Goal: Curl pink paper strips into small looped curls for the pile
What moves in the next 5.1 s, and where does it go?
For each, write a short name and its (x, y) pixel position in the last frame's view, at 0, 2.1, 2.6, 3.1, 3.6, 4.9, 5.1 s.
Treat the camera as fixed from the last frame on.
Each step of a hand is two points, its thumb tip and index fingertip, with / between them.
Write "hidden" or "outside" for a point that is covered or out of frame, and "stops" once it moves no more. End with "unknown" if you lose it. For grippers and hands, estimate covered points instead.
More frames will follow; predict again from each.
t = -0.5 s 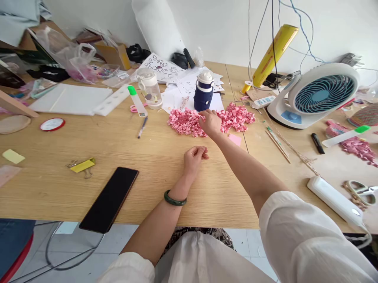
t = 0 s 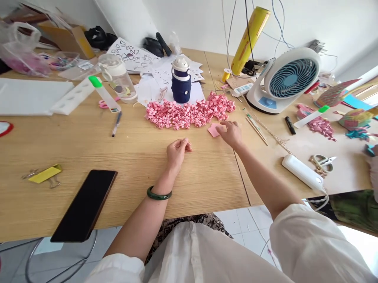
white-handled scissors: (323, 163) (336, 145) (253, 146) (229, 144) (212, 136) (203, 156) (203, 156)
pink paper square: (214, 130) (214, 130) (217, 130) (200, 145) (199, 140) (182, 134) (182, 134)
left hand: (187, 137)/(188, 144) (203, 139)/(203, 141) (212, 133)/(215, 137) (199, 144)/(199, 145) (204, 141)/(201, 144) (188, 134)/(186, 134) (188, 134)/(186, 134)
right hand: (217, 127)/(219, 123) (335, 136)/(333, 139) (243, 148)/(241, 142) (208, 144)/(212, 135) (205, 144)/(207, 137) (197, 162)/(196, 158) (197, 162)/(196, 158)

